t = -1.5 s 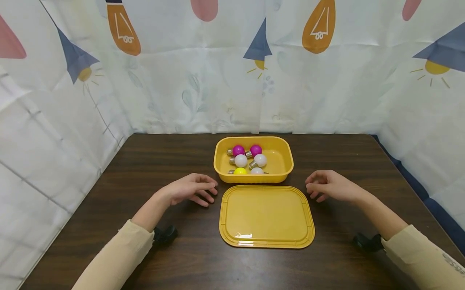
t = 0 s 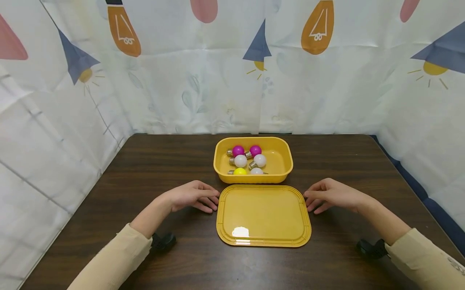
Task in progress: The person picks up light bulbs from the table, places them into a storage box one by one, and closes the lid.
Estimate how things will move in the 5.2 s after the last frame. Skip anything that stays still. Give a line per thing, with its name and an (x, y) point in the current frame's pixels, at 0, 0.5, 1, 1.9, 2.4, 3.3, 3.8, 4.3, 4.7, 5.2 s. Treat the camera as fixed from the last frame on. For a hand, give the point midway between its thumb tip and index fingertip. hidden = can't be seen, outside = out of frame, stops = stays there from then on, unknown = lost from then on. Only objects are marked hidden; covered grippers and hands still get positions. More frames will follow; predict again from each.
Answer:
yellow plastic lid: (263, 215) (262, 214) (261, 213) (263, 213) (269, 213) (270, 194) (267, 185) (265, 177) (263, 171) (262, 168)
left hand: (211, 198) (211, 198) (211, 201) (212, 201) (216, 202) (216, 188) (213, 180) (211, 173) (210, 167) (210, 163)
right hand: (299, 199) (297, 199) (297, 199) (299, 200) (303, 198) (306, 179) (305, 172) (302, 169) (300, 164) (299, 161)

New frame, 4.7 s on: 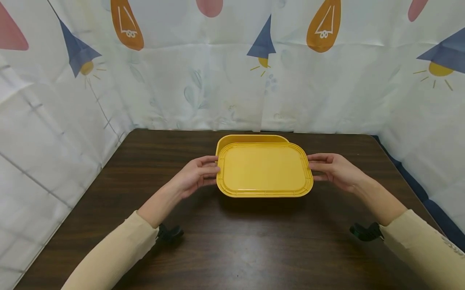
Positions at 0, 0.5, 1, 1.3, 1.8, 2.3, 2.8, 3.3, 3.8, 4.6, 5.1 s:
yellow plastic lid: (264, 169) (264, 166) (265, 162) (265, 159) (266, 155) (266, 151) (266, 148) (266, 147) (268, 146) (270, 156) (270, 163)
left hand: (212, 164) (212, 160) (214, 158) (214, 155) (214, 151) (213, 150) (211, 148) (210, 146) (211, 147) (214, 155) (214, 163)
right hand: (302, 163) (301, 160) (302, 157) (304, 154) (307, 152) (307, 153) (308, 152) (309, 154) (309, 152) (305, 154) (302, 159)

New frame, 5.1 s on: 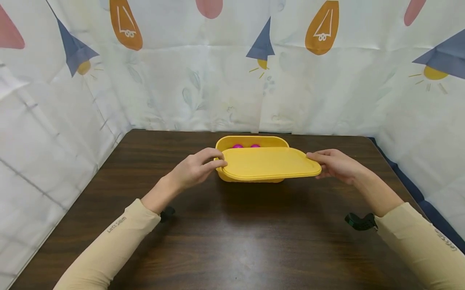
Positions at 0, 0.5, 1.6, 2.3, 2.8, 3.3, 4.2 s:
yellow plastic lid: (270, 164) (268, 165) (265, 161) (262, 157) stops
left hand: (213, 164) (213, 164) (212, 159) (210, 151) (209, 152) stops
right hand: (301, 160) (299, 163) (299, 159) (297, 157) (296, 154) stops

